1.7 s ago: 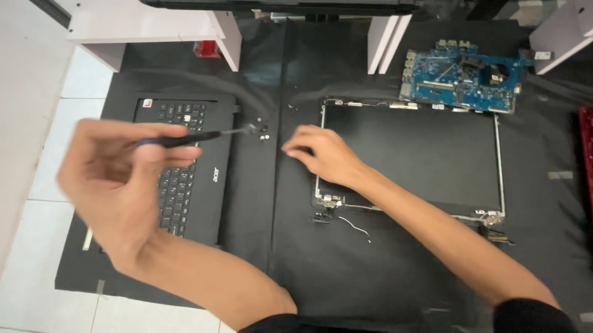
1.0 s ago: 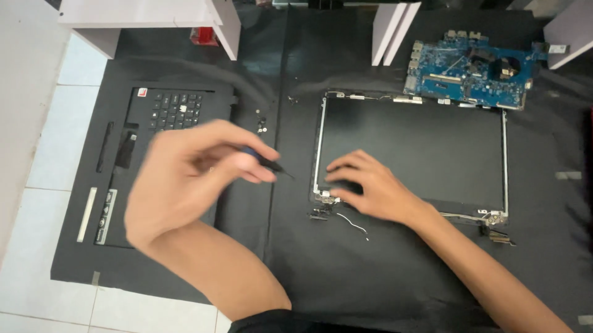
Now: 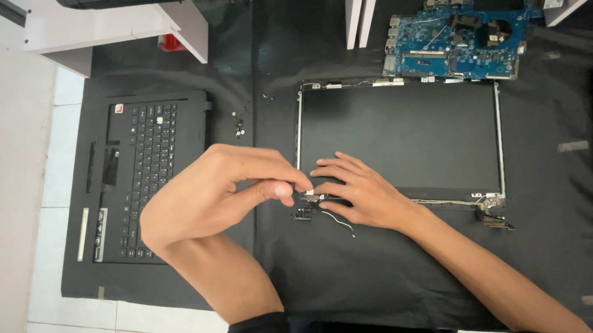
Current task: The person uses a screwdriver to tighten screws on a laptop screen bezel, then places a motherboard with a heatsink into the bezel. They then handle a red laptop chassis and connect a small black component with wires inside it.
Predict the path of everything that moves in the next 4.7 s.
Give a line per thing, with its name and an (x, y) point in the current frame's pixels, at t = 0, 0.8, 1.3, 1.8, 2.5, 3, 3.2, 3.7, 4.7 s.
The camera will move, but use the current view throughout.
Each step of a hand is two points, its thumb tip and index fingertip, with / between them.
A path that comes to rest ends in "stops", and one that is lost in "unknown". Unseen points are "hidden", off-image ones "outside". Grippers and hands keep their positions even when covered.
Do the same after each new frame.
black screwdriver with blue cap: (293, 186) (283, 193) (283, 183) (285, 187) (292, 184) (287, 189) (292, 190) (293, 192) (287, 201)
left hand: (292, 193)/(305, 185) (274, 196)/(298, 194) (271, 179)/(290, 185) (272, 188)/(290, 183) (259, 188)/(311, 174) (290, 194)/(283, 184) (292, 185)/(288, 184) (285, 197)/(294, 188) (284, 211)/(293, 204)

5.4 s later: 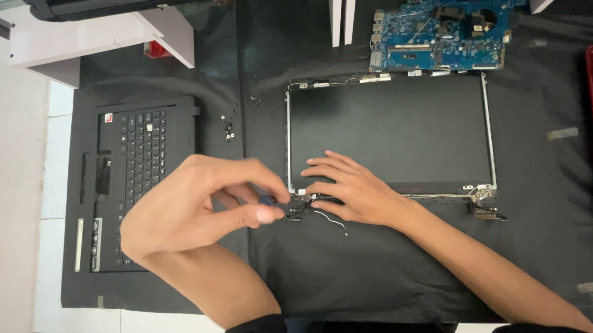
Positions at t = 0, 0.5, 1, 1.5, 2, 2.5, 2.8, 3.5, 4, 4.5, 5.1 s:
left hand: (273, 218)/(273, 197) (260, 188)/(262, 174) (268, 191)/(273, 180) (265, 197)/(281, 187) (265, 205)/(267, 201) (263, 212)/(264, 197) (262, 197)/(281, 194) (266, 200)/(265, 186) (248, 183)/(254, 174) (134, 156)/(136, 146) outside
right hand: (316, 210)/(311, 196) (314, 207)/(309, 184) (317, 208)/(312, 197) (316, 210)/(312, 197) (317, 208)/(312, 197) (316, 210)/(311, 197) (317, 209)/(312, 196) (317, 211)/(306, 200) (316, 201)/(311, 178) (319, 186)/(317, 186) (211, 131)/(196, 111)

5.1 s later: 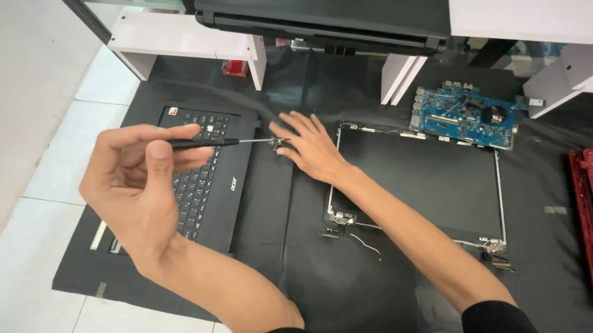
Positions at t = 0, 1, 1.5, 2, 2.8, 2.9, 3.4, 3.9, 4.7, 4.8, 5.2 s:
black screwdriver with blue cap: (211, 142) (283, 197) (303, 213) (305, 207) stops
laptop screen assembly with hinges: (419, 185) (419, 185) (419, 185) (419, 185) (419, 185) (420, 201) (421, 215) (400, 220) (206, 199) (198, 201) (194, 198)
left hand: (159, 130)/(160, 136) (341, 165)/(345, 150) (298, 254)/(298, 241) (318, 237)/(313, 223) (350, 208)/(333, 191) (349, 206)/(332, 187) (332, 210)/(318, 204) (307, 229)/(306, 226) (174, 288)/(168, 287) (184, 288)/(177, 290) (197, 285)/(178, 282)
right hand: (282, 151)/(276, 132) (385, 243)/(375, 218) (386, 244)/(376, 218) (408, 233)/(405, 220) (504, 205)/(521, 187) (504, 206)/(520, 188) (508, 208)/(508, 200) (496, 206)/(489, 187) (245, 134)/(234, 108) (225, 134)/(218, 109) (217, 139)/(206, 116)

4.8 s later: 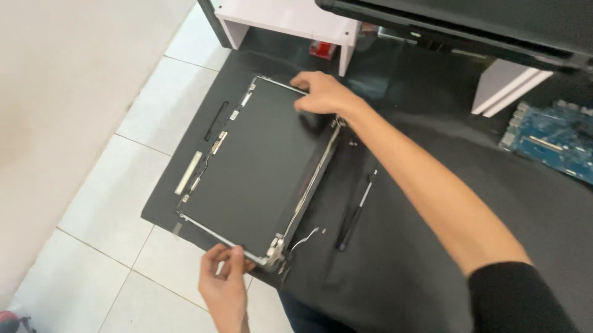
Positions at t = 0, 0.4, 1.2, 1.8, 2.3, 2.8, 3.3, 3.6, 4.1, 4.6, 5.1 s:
laptop screen assembly with hinges: (260, 170) (256, 166) (261, 165) (258, 164) (260, 161) (269, 131) stops
blue motherboard: (556, 141) (556, 141) (556, 141) (556, 141) (556, 141) (556, 141) (586, 156) (584, 157) (590, 184) (572, 223) outside
left hand: (236, 248)/(228, 248) (248, 249)/(230, 241) (241, 247)/(226, 236) (231, 248)/(226, 236) (235, 248)/(225, 233) (391, 196)/(394, 186) (544, 159)/(539, 133) (540, 149)/(530, 130) (517, 154)/(505, 160) (487, 182)/(467, 187) (581, 186)/(584, 167)
right hand: (298, 109)/(295, 82) (289, 113)/(282, 87) (301, 113)/(304, 89) (301, 111)/(309, 88) (303, 109)/(311, 81) (527, 160)/(532, 149) outside outside outside outside outside

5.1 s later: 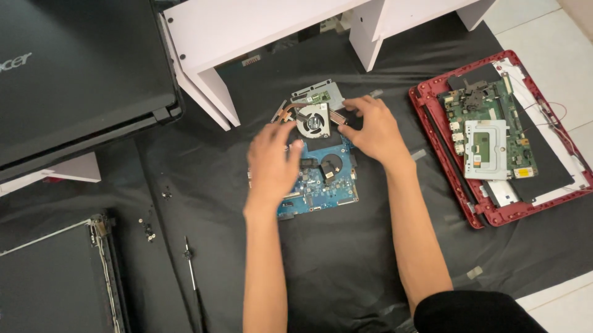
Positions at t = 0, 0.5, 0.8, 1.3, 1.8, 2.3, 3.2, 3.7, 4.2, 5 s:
silver cooling fan: (313, 121) (316, 127) (294, 122) (287, 175) stops
copper heatsink with heat pipe: (295, 107) (297, 105) (297, 99) (300, 125) (294, 162) (285, 197) stops
silver touchpad module with green circuit: (318, 94) (318, 94) (318, 94) (318, 94) (318, 94) (318, 94) (291, 139) (295, 165) (295, 167) (300, 169)
left hand: (297, 143)/(292, 126) (307, 135)/(298, 111) (284, 128)/(273, 115) (267, 171)/(268, 160) (243, 156)/(246, 147) (306, 128)/(296, 110) (252, 132)/(259, 126) (252, 144)/(253, 136) (268, 158)/(269, 157) (277, 163)/(273, 158)
right hand: (342, 129)/(344, 104) (335, 126)/(332, 107) (330, 119)/(330, 100) (343, 134)/(339, 115) (328, 168)/(323, 149) (348, 99)/(349, 85) (318, 143)/(314, 120) (328, 171)/(311, 144) (323, 163)/(314, 149) (320, 160)/(314, 152)

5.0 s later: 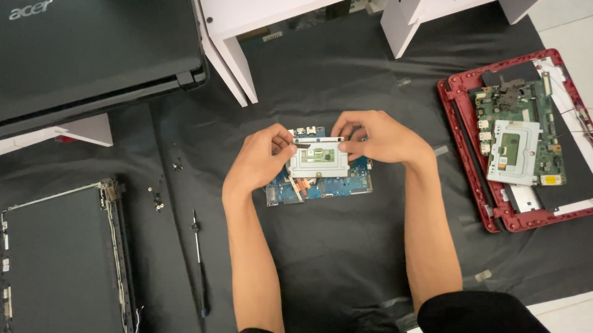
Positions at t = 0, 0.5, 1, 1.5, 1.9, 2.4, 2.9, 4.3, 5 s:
blue motherboard: (318, 179) (318, 179) (318, 179) (318, 179) (318, 179) (318, 179) (319, 168) stops
copper heatsink with heat pipe: (300, 185) (300, 185) (300, 185) (314, 148) (291, 123) (287, 132) (297, 141) (303, 143) (304, 142)
silver touchpad module with green circuit: (320, 157) (319, 159) (324, 180) (325, 181) (345, 155) (328, 165) stops
left hand: (294, 149)/(290, 143) (289, 147)/(284, 144) (293, 161)/(284, 149) (295, 189)/(288, 184) (277, 145)/(276, 147) (263, 143)/(265, 153) (276, 155)/(274, 161) (277, 156)/(271, 153) (260, 150)/(257, 152)
right hand: (341, 149)/(335, 140) (342, 151)/(340, 135) (345, 171)/(344, 162) (341, 174)/(343, 170) (357, 141)/(351, 138) (332, 145)/(326, 140) (372, 133)/(372, 125) (345, 138)/(345, 131) (382, 118)/(383, 122)

